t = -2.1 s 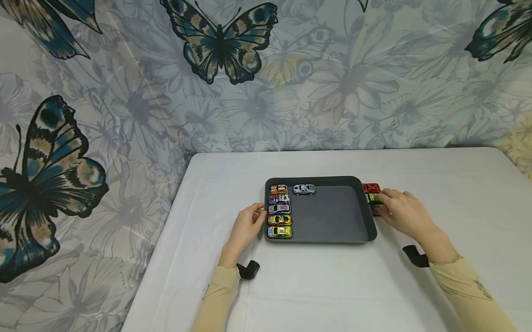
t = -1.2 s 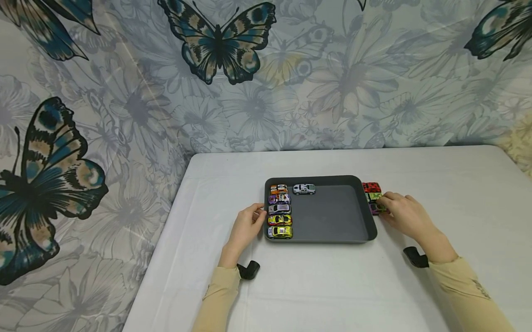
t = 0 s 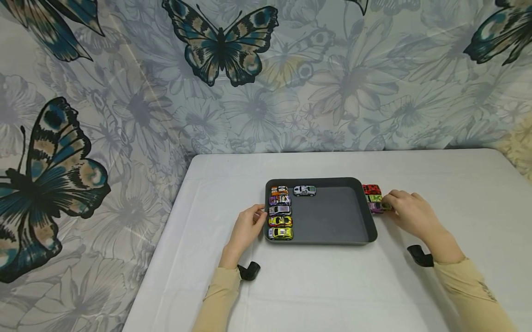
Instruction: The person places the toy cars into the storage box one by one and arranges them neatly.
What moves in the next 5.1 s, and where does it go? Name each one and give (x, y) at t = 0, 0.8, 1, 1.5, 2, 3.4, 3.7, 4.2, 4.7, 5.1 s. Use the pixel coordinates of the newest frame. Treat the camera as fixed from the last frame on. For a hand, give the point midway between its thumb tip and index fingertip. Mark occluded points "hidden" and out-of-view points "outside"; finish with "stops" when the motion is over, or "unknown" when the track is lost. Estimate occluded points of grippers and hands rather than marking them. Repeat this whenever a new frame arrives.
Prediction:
purple and green toy car: (380, 207) (377, 192) (372, 190) (354, 190) (335, 193) (306, 200) stops
right hand: (394, 210) (390, 195) (384, 192) (366, 192) (349, 193) (319, 201) (317, 202) (316, 202) (316, 201) (319, 198)

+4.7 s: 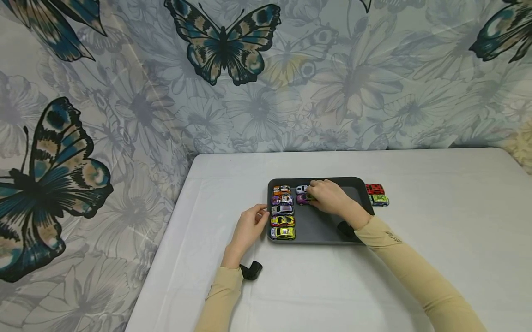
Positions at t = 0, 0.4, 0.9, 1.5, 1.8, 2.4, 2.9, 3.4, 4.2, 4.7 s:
lime green and gray toy car: (378, 199) (378, 199) (378, 199) (378, 199) (378, 199) (382, 199) (382, 199) (382, 199) (383, 198) (389, 193)
right hand: (318, 201) (322, 197) (341, 191) (379, 192) (387, 195) (389, 200) (389, 200) (390, 200) (395, 200) (400, 196)

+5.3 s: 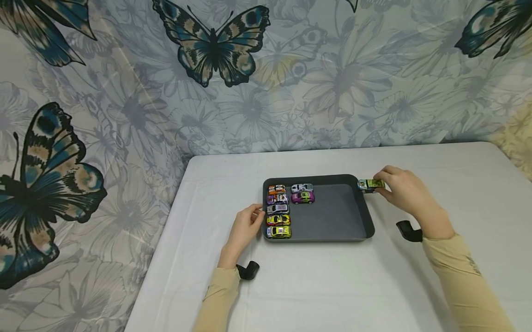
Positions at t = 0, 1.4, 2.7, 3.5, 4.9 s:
lime green and gray toy car: (371, 184) (327, 197) (308, 203) (304, 206) (303, 207)
right hand: (384, 186) (338, 200) (321, 206) (317, 209) (315, 210)

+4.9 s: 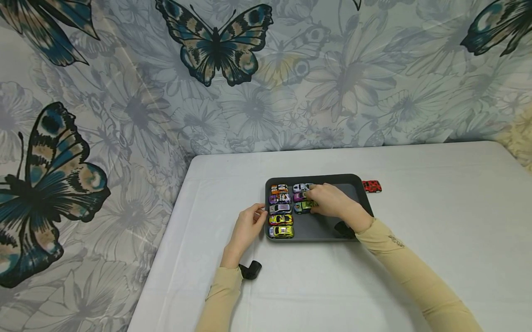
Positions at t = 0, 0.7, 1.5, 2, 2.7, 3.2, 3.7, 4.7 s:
right hand: (318, 209) (332, 197) (364, 187) (375, 187) (379, 186) (380, 186) stops

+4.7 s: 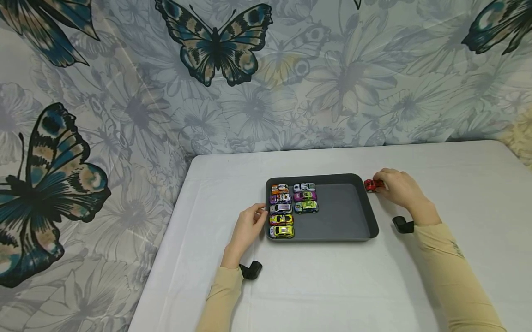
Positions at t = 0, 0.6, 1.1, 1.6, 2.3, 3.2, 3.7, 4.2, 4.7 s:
red toy car: (375, 184) (378, 179) (370, 179) (350, 188) (327, 205) (310, 215) (308, 218) stops
right hand: (384, 185) (388, 182) (379, 182) (361, 190) (336, 207) (320, 217) (318, 219) stops

